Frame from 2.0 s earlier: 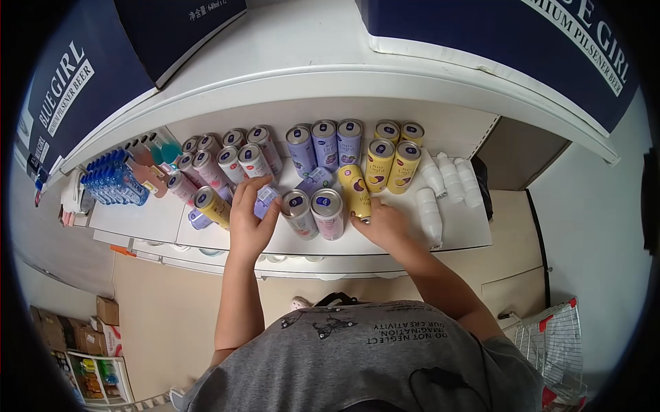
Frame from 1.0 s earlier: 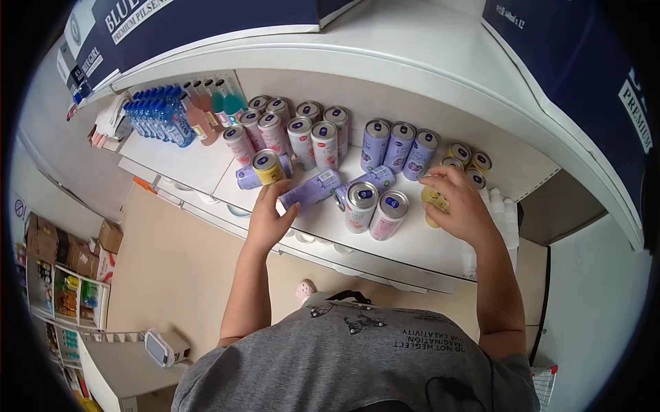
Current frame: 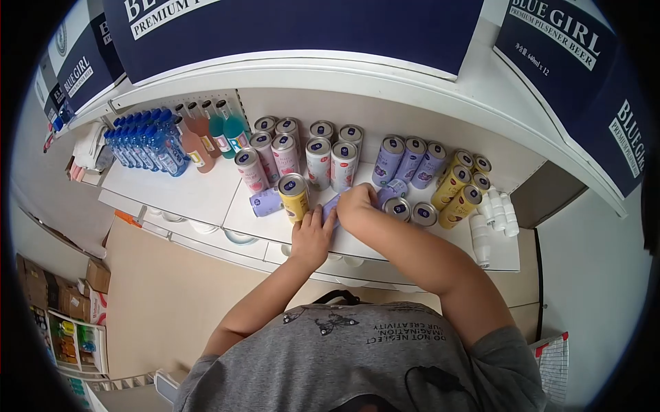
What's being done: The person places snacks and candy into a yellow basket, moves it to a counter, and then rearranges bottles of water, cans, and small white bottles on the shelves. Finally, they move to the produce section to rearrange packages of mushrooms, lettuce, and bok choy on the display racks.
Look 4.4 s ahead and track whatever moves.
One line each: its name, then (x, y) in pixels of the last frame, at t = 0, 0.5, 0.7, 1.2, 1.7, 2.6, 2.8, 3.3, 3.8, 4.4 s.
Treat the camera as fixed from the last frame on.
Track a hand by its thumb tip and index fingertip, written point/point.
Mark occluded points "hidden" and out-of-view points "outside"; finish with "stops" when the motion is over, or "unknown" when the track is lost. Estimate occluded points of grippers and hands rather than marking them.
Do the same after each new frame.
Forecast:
purple drink can: (332, 207) (335, 213) (334, 213) (335, 215) (342, 209) (389, 175) stops
purple drink can: (388, 193) (392, 191) (390, 192) (390, 191) (396, 188) (410, 180) (413, 172) stops
white drink can with red fruit print: (395, 213) (395, 213) (395, 213) (395, 213) (395, 213) (395, 213) (395, 213) (369, 208) (337, 179) (329, 184)
pink drink can: (422, 218) (422, 218) (422, 218) (422, 218) (422, 218) (422, 218) (422, 218) (401, 220) (362, 196) (360, 195)
left hand: (322, 234)/(332, 208) (332, 242)/(336, 215) (329, 244)/(327, 217) (331, 244)/(322, 215) (340, 223)/(328, 197) (401, 178)/(380, 150) (394, 204)/(374, 176) (381, 220)/(365, 192) (347, 191)/(323, 158) (342, 185)/(321, 147)
right hand: (353, 211)/(359, 207) (370, 212)/(369, 208) (362, 213)/(361, 207) (355, 208)/(358, 194) (375, 198)/(376, 183) (415, 183)/(405, 158) (430, 196)/(433, 168) (400, 229)/(407, 193) (361, 200)/(370, 168) (430, 161)/(432, 140)

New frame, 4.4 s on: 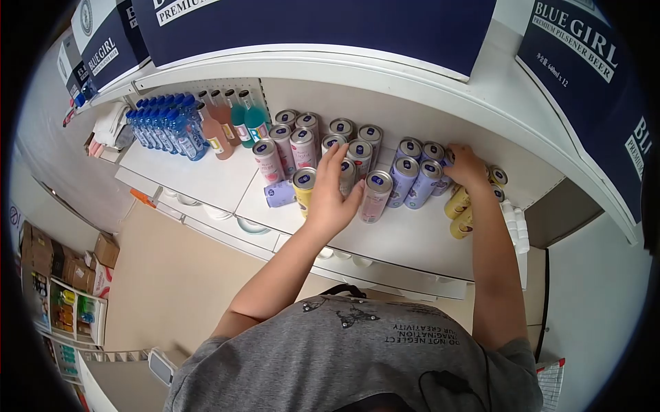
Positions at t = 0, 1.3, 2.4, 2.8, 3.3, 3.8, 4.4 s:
yellow drink can: (305, 191) (305, 191) (305, 191) (305, 191) (305, 190) (354, 223) (485, 214)
purple drink can: (447, 171) (424, 209) stops
purple drink can: (280, 193) (332, 220) (398, 202) stops
pink drink can: (375, 196) (375, 196) (375, 196) (375, 196) (368, 196) (420, 274) (507, 333)
left hand: (355, 182)/(337, 143) (328, 236)/(327, 182) (364, 202)/(350, 156) (300, 216)/(275, 181) (313, 203)/(296, 168) (357, 241)/(359, 196) (501, 248)/(511, 214)
right hand: (446, 168)/(450, 147) (428, 213)/(429, 184) (425, 207)/(439, 182) (368, 201)/(378, 167) (363, 199)/(370, 169) (417, 287)/(439, 250) (506, 341)/(530, 324)

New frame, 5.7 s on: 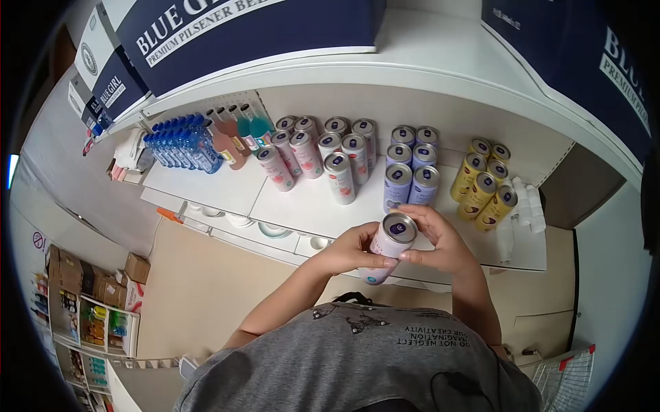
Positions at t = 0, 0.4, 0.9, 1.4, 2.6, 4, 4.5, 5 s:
pink drink can: (388, 247) (288, 183) (296, 169) stops
left hand: (391, 265)/(396, 238) (295, 194)/(282, 180) (300, 175)/(281, 160) (277, 181)/(263, 163) (291, 178)/(281, 147) (305, 257)/(282, 224) (303, 288)/(285, 258) (261, 346)/(250, 323)
right hand: (405, 260)/(403, 208) (368, 228)/(372, 202) (368, 241)/(371, 223) (360, 231)/(363, 215) (324, 185)/(332, 152) (414, 243)/(424, 226) (365, 272)/(366, 257) (313, 348)/(316, 336)

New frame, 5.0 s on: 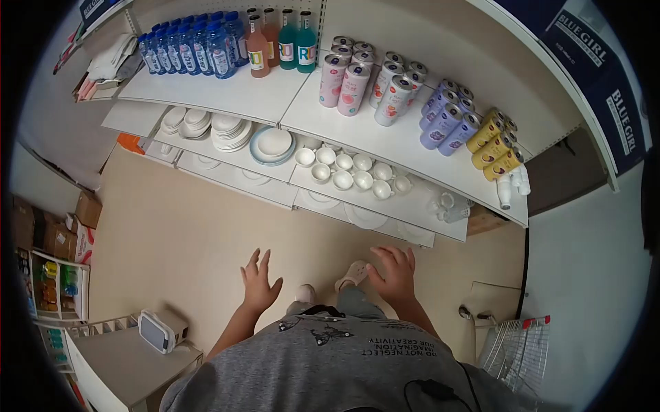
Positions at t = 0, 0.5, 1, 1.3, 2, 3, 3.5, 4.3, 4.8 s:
small white bottle: (504, 191) (504, 191) (504, 191) (504, 191) (504, 191) (528, 192) (528, 178) (531, 164) (533, 160)
small white bottle: hidden hidden (507, 160) (507, 160) (507, 160) (516, 148) (522, 152) stops
small white bottle: (524, 179) (524, 179) (524, 179) (524, 179) (524, 179) (524, 179) (532, 176) (546, 181) (542, 184)
left hand: (279, 282)/(267, 252) (291, 325)/(274, 302) (450, 339)/(467, 319) (448, 299)/(461, 276) (510, 208)/(522, 206) (531, 196)/(534, 184) (532, 184)/(528, 172) (528, 170)/(524, 158) (525, 171)/(515, 168)
right hand: (371, 268)/(375, 252) (399, 310)/(403, 296) (481, 358)/(486, 352) (492, 338)/(496, 333) (530, 204)/(532, 198) (521, 141)/(521, 136) (525, 176)/(529, 173) (540, 173)/(532, 172) (534, 178)/(526, 176)

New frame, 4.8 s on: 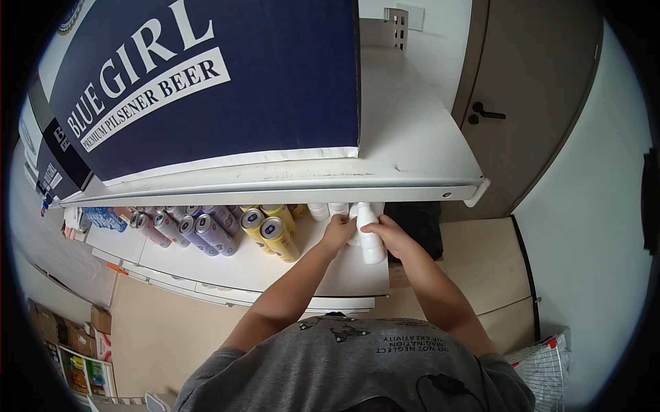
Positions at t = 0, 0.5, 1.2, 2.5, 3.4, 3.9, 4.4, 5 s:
small white bottle: (354, 227) (327, 230) (313, 219) (303, 268) hidden hidden hidden hidden
small white bottle: (369, 233) (364, 233) (334, 218) (326, 269) hidden hidden hidden hidden
left hand: (356, 219)/(349, 218) (342, 241)/(320, 224) (329, 241)/(299, 220) (328, 411)/(340, 399) outside unknown
right hand: (362, 227)/(366, 223) (358, 241)/(365, 224) (342, 235)/(356, 210) outside unknown

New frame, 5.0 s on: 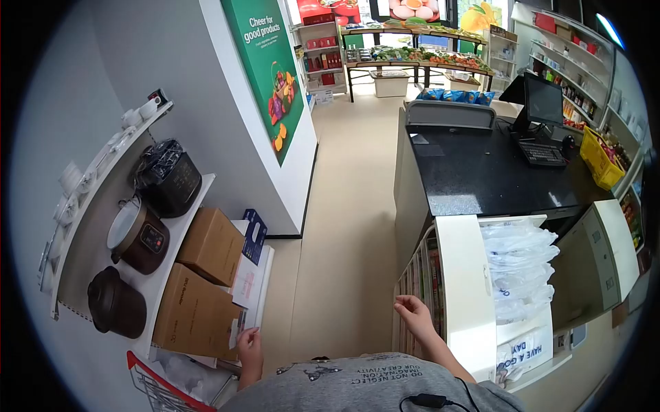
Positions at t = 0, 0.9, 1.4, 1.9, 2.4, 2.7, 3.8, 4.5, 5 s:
left hand: (257, 335)/(255, 329) (283, 156)/(283, 158) (314, 122)/(313, 122) (328, 105)/(328, 104) (361, 66)/(360, 64) (368, 69)/(365, 68) (371, 55)/(369, 55) (375, 54)/(372, 54) (377, 54)/(372, 53)
right hand: (396, 306)/(397, 300) (351, 158)/(353, 158) (358, 109)/(359, 111) (368, 85)/(369, 86) (404, 76)/(406, 77) (417, 69)/(419, 71) (400, 50)/(402, 52) (397, 56)/(401, 57) (398, 57)/(401, 57)

